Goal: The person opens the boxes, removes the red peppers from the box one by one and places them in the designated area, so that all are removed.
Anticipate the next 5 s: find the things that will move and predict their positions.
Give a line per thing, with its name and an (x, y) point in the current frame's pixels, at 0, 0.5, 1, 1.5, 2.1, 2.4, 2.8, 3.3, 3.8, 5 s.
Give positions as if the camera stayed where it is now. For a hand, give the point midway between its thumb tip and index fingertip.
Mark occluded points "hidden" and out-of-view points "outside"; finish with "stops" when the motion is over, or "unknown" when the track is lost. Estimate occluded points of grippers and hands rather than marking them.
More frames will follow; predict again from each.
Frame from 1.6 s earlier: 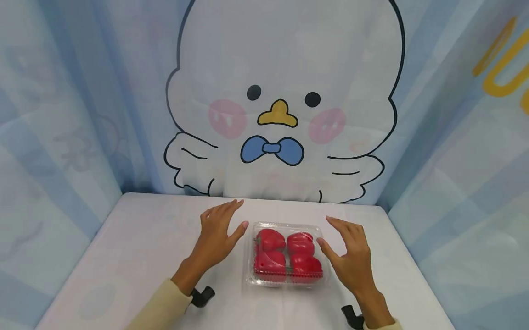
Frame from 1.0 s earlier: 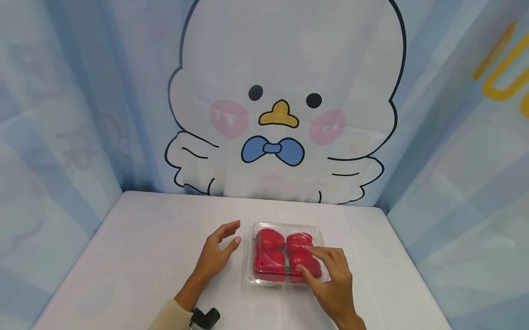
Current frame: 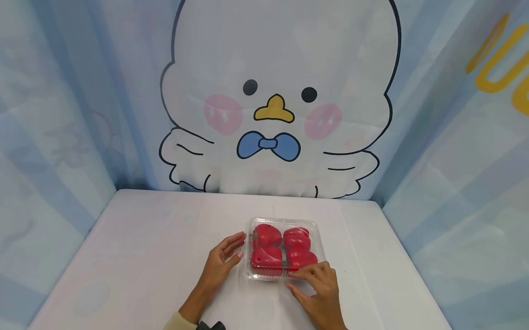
clear plastic clamshell box lid: (283, 247) (284, 246) (284, 246) (284, 245) (284, 242) (285, 240) (287, 237) (286, 232) (289, 224) (289, 208)
left hand: (246, 241) (248, 242) (248, 242) (248, 241) (248, 245) (250, 246) (252, 248) stops
right hand: (289, 278) (289, 278) (289, 278) (290, 275) (293, 272) (295, 270) (298, 264) (298, 255) (304, 234) (323, 206)

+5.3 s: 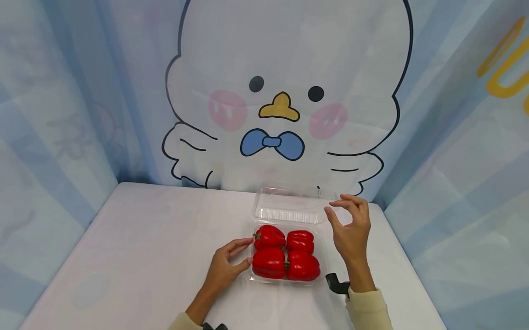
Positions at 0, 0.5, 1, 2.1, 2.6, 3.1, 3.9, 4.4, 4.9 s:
clear plastic clamshell box lid: (292, 205) (291, 202) (292, 199) (285, 194) (284, 201) (284, 206) stops
right hand: (330, 205) (333, 203) (332, 197) (319, 196) (315, 203) (314, 207) (320, 203) (310, 214) (303, 229)

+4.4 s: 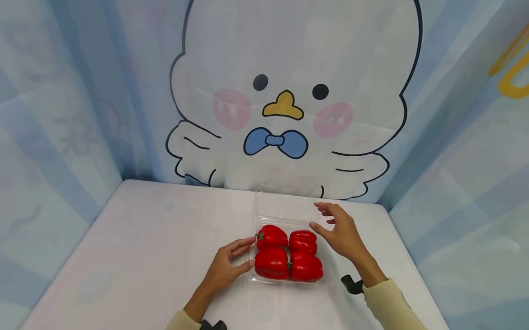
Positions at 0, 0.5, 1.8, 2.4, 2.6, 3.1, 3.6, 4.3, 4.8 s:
red bell pepper: (306, 267) (306, 267) (306, 265) (306, 264) (307, 265) (310, 263) (314, 256) (328, 241) (338, 237)
right hand: (314, 214) (306, 229) (298, 260) (298, 261) (299, 261) (303, 258) (309, 250) (323, 237) (335, 231)

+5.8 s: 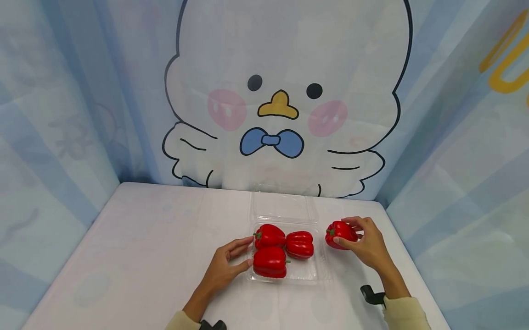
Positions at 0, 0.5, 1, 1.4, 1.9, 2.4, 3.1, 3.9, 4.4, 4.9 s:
right hand: (340, 228) (340, 232) (339, 231) (338, 229) (339, 224) (331, 221) (308, 231) (296, 242) stops

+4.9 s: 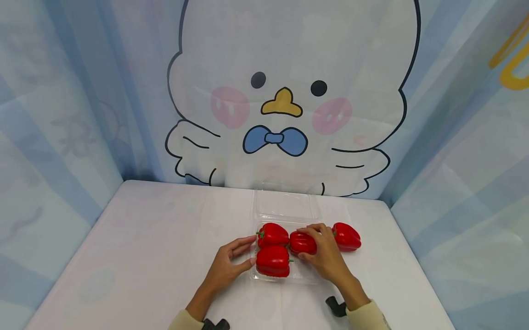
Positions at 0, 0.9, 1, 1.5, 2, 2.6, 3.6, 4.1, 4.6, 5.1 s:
red bell pepper: (303, 243) (306, 241) (307, 240) (314, 235) (321, 231) (332, 232) (352, 244) (356, 252) (356, 260) (355, 264)
right hand: (300, 242) (304, 240) (305, 239) (312, 234) (320, 230) (332, 231) (350, 240) (354, 248) (355, 255) (353, 260)

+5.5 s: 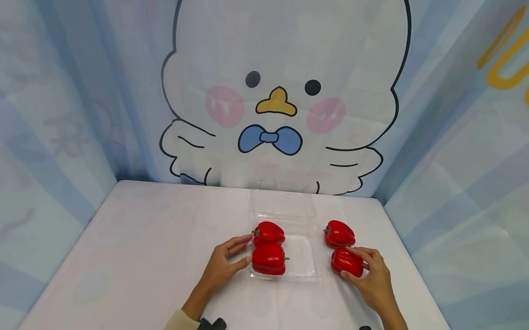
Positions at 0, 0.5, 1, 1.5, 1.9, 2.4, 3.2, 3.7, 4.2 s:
right hand: (346, 259) (343, 259) (342, 259) (340, 250) (333, 246) (315, 247) (293, 251) (281, 252) (272, 252)

